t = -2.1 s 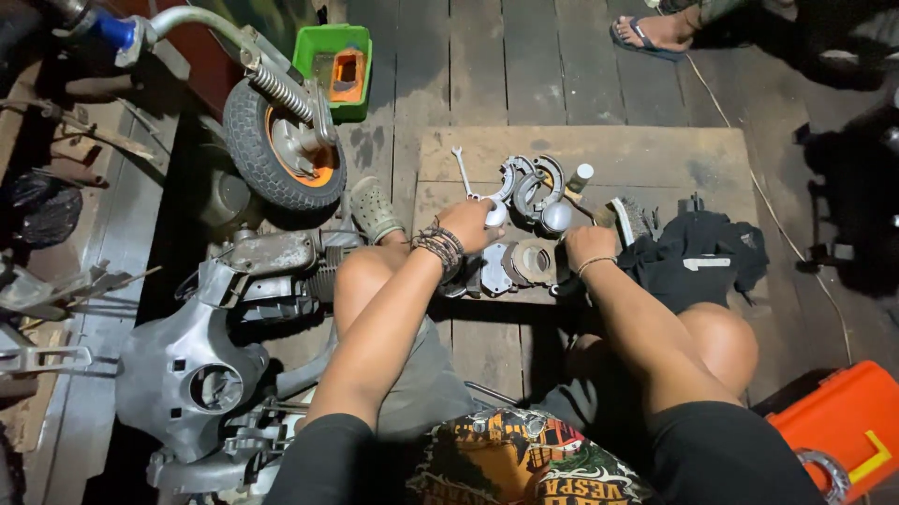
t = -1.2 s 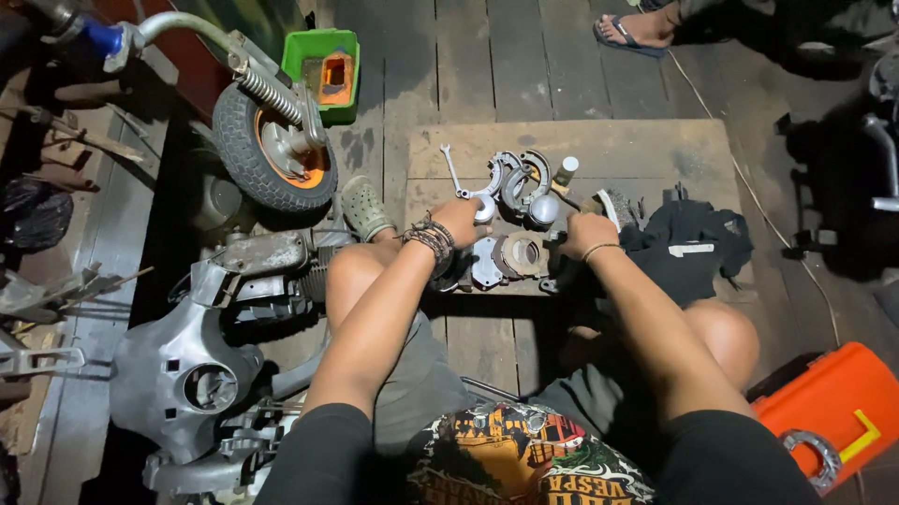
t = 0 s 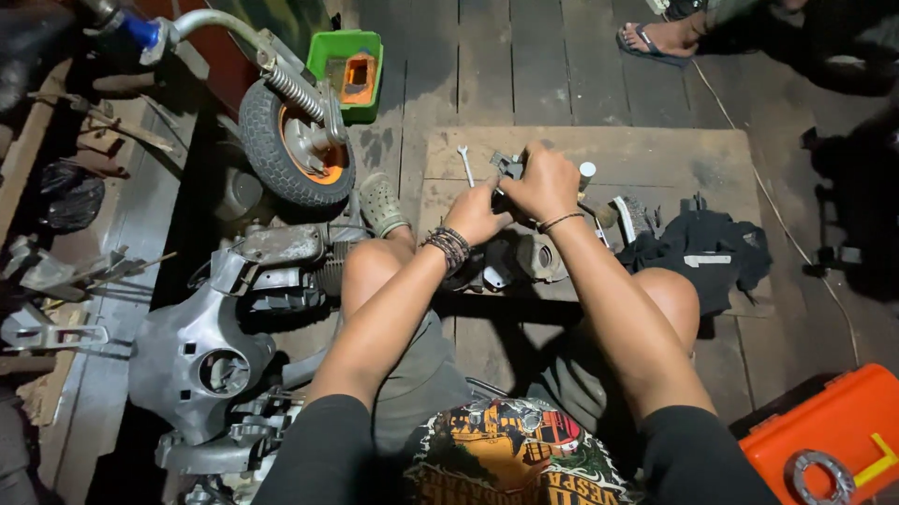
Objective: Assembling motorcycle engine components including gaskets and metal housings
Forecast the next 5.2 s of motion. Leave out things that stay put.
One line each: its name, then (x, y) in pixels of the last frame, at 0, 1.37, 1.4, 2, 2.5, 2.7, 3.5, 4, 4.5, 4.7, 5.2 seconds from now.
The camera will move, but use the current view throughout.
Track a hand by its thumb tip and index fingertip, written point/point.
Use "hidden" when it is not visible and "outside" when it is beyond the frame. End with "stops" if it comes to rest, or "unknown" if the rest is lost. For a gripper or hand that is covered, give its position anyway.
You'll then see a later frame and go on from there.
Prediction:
grey sandpaper piece: (503, 168) (472, 180) (472, 180) (486, 193) (493, 204) (491, 199) (494, 207) (492, 193) (477, 180) (474, 172) (469, 181)
small dark flat engine part: (517, 168) (538, 161) (540, 159) (512, 170) (512, 171) (511, 171) (502, 192) (509, 181) (488, 180) (487, 173) (481, 176)
left hand: (511, 218)/(500, 188) (484, 186)/(484, 194) (486, 184)/(485, 191) (497, 202)/(492, 205) (503, 213)/(498, 215) (502, 209)/(493, 211) (507, 217)/(497, 213) (499, 205)/(492, 215) (486, 191)/(478, 211) (484, 187)/(475, 208) (480, 174)/(476, 206)
right hand: (509, 182)/(529, 170) (531, 162)/(533, 158) (533, 160)/(535, 155) (497, 180)/(505, 158) (505, 169)/(509, 159) (501, 173)/(507, 158) (507, 181)/(497, 143) (497, 176)/(502, 171) (489, 199)/(484, 163) (487, 199)/(483, 168) (499, 197)/(477, 170)

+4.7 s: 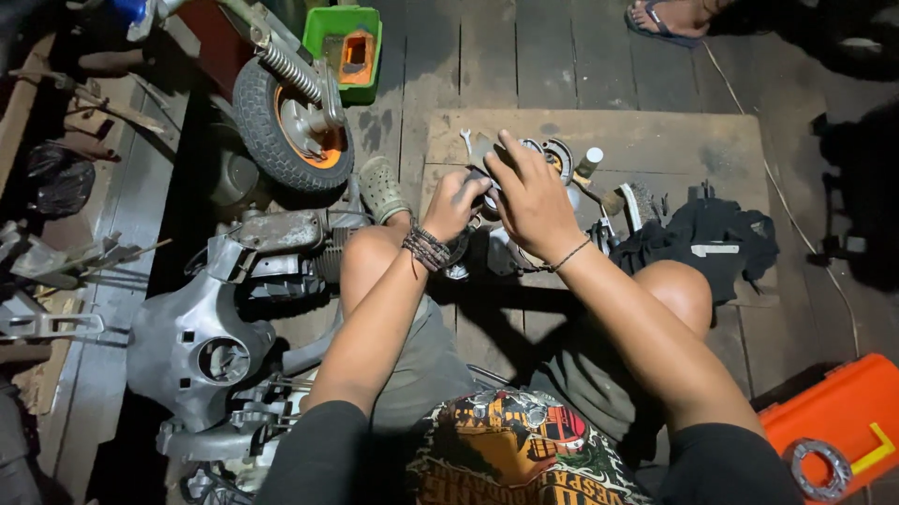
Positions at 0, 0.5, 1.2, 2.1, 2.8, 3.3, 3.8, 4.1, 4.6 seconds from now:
grey sandpaper piece: (479, 160) (474, 169) stops

